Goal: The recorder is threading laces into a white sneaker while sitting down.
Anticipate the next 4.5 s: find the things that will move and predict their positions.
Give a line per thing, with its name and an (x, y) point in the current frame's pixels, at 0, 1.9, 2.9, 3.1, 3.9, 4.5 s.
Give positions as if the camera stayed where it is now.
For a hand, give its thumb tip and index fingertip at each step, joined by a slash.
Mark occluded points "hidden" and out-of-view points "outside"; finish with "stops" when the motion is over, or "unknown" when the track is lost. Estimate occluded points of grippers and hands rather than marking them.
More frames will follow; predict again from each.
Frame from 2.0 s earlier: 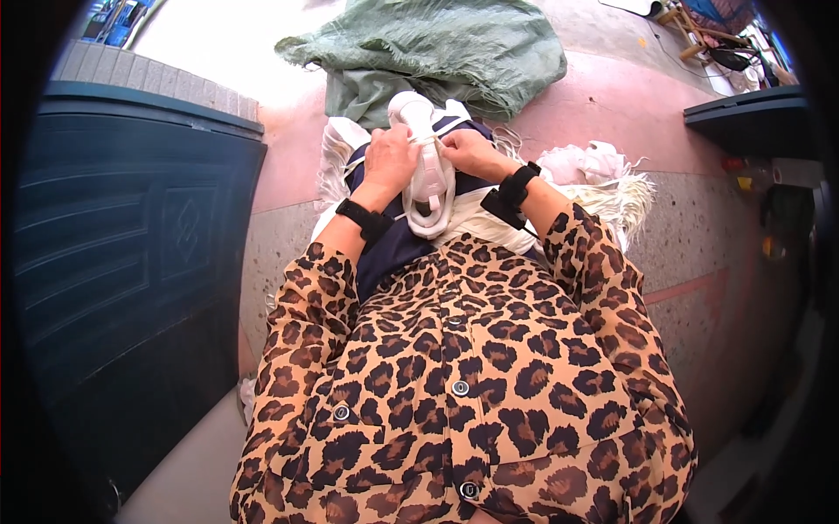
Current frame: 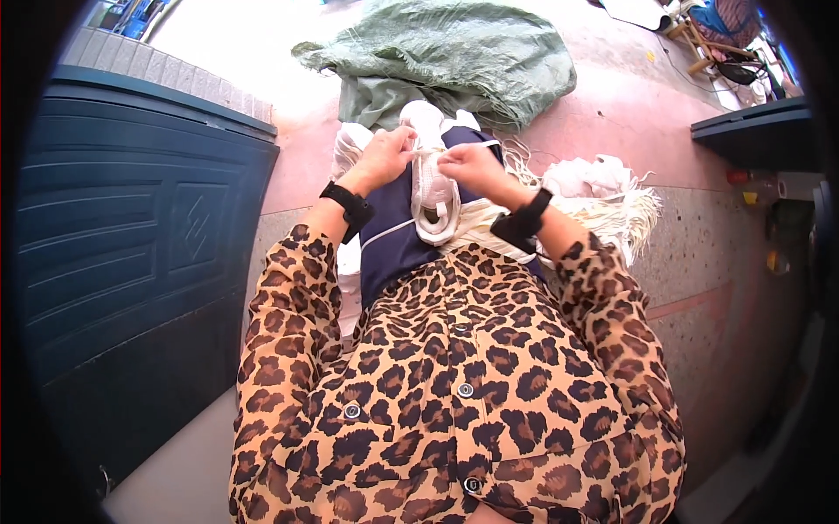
left hand: (410, 150)/(412, 138) (214, 90)/(213, 114) (403, 177)/(404, 181) (402, 169)/(400, 171) (404, 176)/(401, 176) (421, 134)/(422, 129)

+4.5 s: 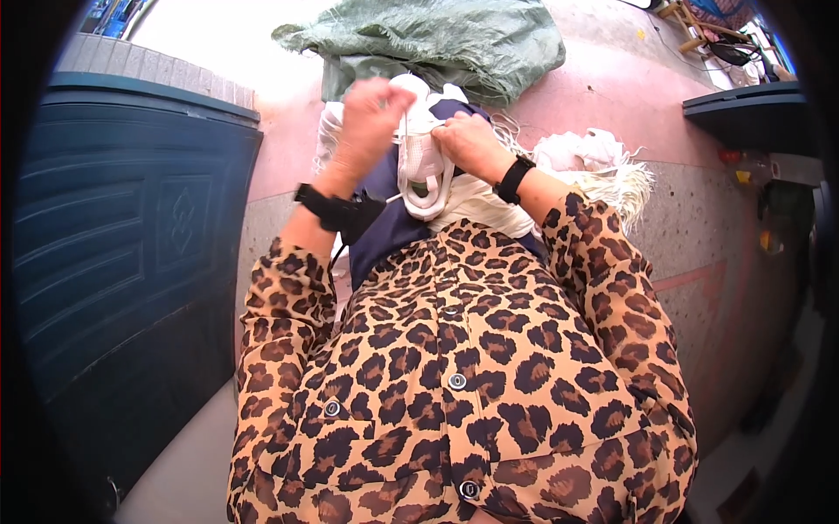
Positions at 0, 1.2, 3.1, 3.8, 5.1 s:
white shoelace: (416, 134) (424, 135) (449, 124) (421, 115) (410, 132)
left hand: (409, 104)/(410, 99) (407, 141)/(403, 140) (443, 123)/(444, 120) (424, 75)/(427, 78) (404, 149)/(405, 145)
right hand: (447, 141)/(447, 142) (443, 144)/(436, 127) (460, 88)/(459, 98) (430, 142)/(428, 144) (427, 139)/(418, 123)

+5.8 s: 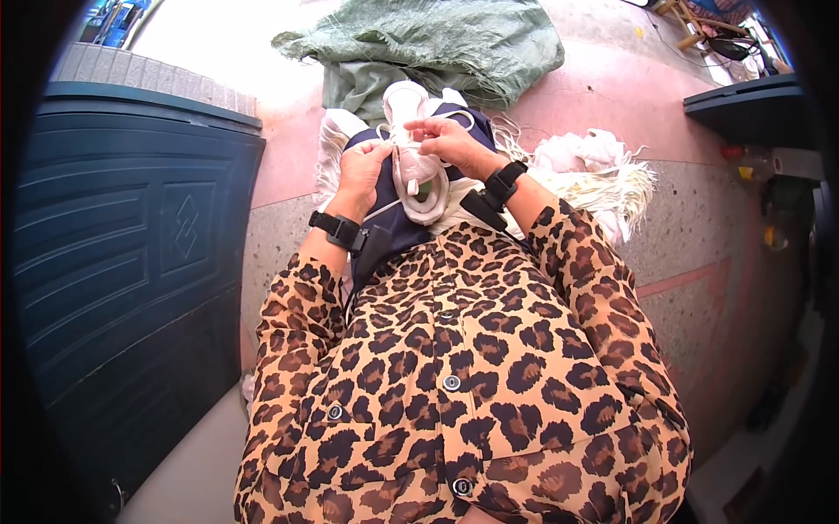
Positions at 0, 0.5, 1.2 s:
left hand: (391, 143)/(392, 145) (258, 192)/(260, 196) (401, 145)/(399, 139)
right hand: (420, 150)/(406, 131) (442, 120)/(434, 104) (474, 134)/(469, 111)

